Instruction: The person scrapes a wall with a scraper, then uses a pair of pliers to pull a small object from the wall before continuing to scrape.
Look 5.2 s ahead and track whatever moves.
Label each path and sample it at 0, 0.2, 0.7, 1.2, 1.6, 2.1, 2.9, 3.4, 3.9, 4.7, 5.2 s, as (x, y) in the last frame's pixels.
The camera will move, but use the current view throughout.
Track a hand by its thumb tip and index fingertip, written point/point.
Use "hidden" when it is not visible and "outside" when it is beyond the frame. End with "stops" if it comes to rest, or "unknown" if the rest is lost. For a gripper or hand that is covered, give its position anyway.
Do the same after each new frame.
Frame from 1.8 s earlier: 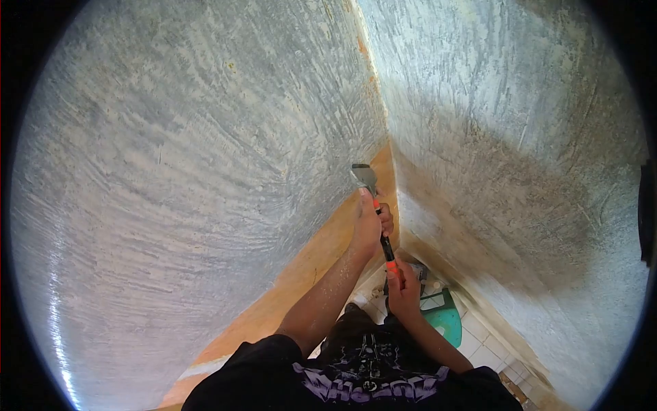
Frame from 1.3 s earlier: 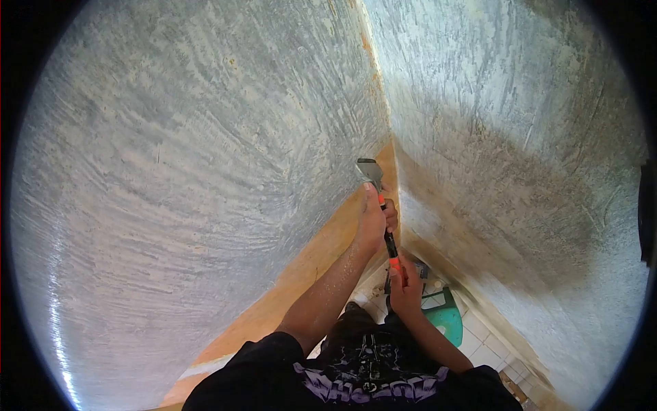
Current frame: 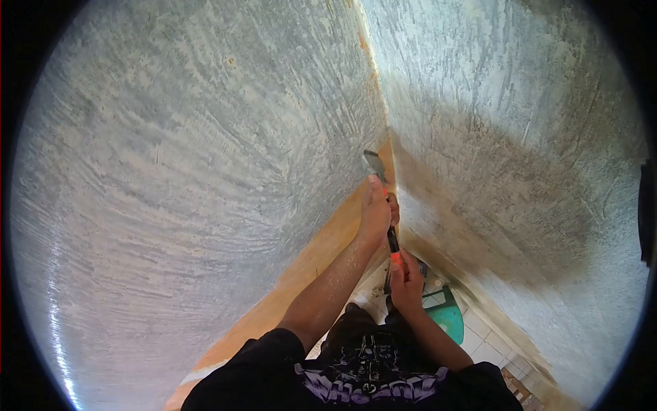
scraper with orange and black handle: (388, 216) (384, 219) (387, 220) (391, 215) (391, 233) (385, 238) (387, 235) (386, 235) (386, 239) (386, 231) (389, 224)
left hand: (369, 177)/(391, 186) (367, 179)/(388, 188) (368, 177)/(389, 187) (375, 177)/(392, 185) (392, 195)/(391, 201) (385, 195)/(386, 204) (389, 188)/(390, 198) (388, 189)/(390, 200) (382, 196)/(385, 203) (380, 195)/(382, 204) (385, 186)/(385, 194)
right hand: (393, 268)/(398, 254) (393, 269)/(398, 254) (395, 268)/(399, 253) (399, 266)/(399, 254) (406, 273)/(387, 268) (398, 274)/(378, 270) (399, 270)/(380, 267) (399, 271)/(379, 268) (405, 274)/(389, 268) (402, 273)/(399, 264) (402, 267)/(398, 258)

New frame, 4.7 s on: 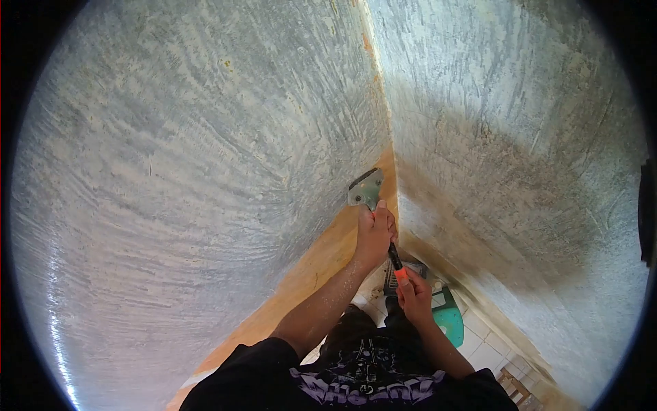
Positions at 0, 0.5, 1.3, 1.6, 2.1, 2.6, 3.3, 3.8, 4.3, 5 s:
scraper with orange and black handle: (388, 236) (391, 230) (395, 231) (396, 231) (397, 229) (382, 261) (376, 242) (381, 241) (380, 238) (372, 238)
left hand: (382, 201)/(384, 209) (387, 192)/(387, 199) (387, 194)/(386, 204) (387, 192)/(386, 202) (387, 191)/(386, 202) (355, 223)/(371, 234) (344, 233)/(363, 235) (350, 234)/(366, 236) (351, 232)/(364, 232) (340, 237)/(354, 235)
right hand: (403, 278)/(400, 269) (404, 272)/(400, 263) (410, 273)/(405, 263) (412, 272)/(407, 263) (412, 271)/(407, 261) (410, 295)/(405, 285) (424, 267)/(422, 252) (429, 257)/(426, 240) (428, 251)/(425, 235) (418, 246)/(413, 229)

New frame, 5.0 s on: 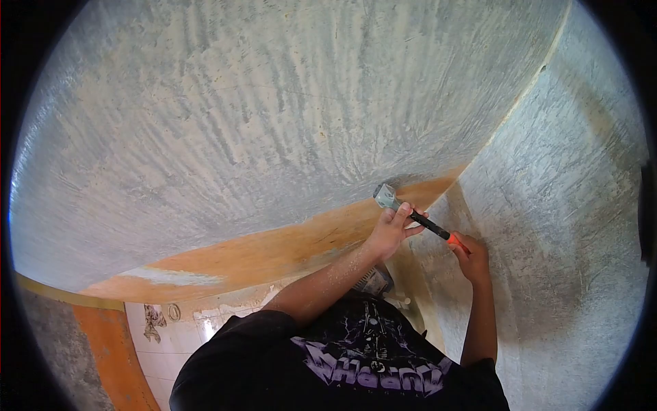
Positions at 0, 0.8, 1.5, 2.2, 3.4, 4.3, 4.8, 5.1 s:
scraper with orange and black handle: (424, 221) (398, 228) (363, 239) (338, 250) (328, 254) (317, 257) (309, 259) (305, 262)
left hand: (405, 204)/(415, 210) (377, 214)/(387, 218) (337, 223)/(348, 228) (314, 232)/(326, 240) (302, 236)/(312, 242) (291, 239)/(303, 244) (285, 242)/(296, 246) (278, 243)/(293, 250)
right hand: (450, 247)/(453, 233) (430, 253)/(432, 238) (400, 258)/(402, 244) (380, 276)/(380, 262) (367, 279)/(367, 264) (355, 282)/(355, 267) (348, 286)/(349, 272) (342, 289)/(343, 274)

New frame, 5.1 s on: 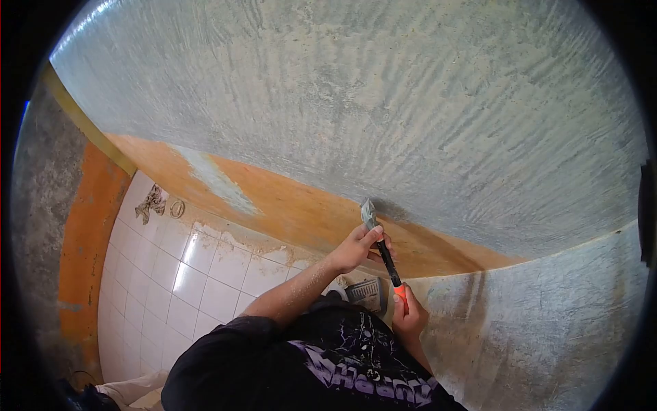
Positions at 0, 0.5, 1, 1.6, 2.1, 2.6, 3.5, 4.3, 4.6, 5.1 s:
scraper with orange and black handle: (386, 256) (382, 255) (374, 253) (357, 246) (325, 230) (308, 230) (258, 206) (279, 225) (285, 223) (288, 222)
left hand: (380, 226)/(384, 240) (375, 224)/(380, 238) (367, 221)/(372, 235) (347, 212)/(353, 225) (312, 197)/(319, 212) (297, 195)/(304, 210) (245, 174)/(251, 187) (263, 185)/(270, 200) (270, 183)/(277, 197) (270, 183)/(282, 195)
right hand: (398, 296)/(406, 285) (392, 296)/(401, 283) (384, 294)/(393, 281) (370, 287)/(380, 276) (343, 274)/(352, 262) (321, 274)/(331, 262) (275, 249)/(283, 235) (299, 265)/(298, 254) (305, 260)/(304, 251) (308, 256)/(307, 251)

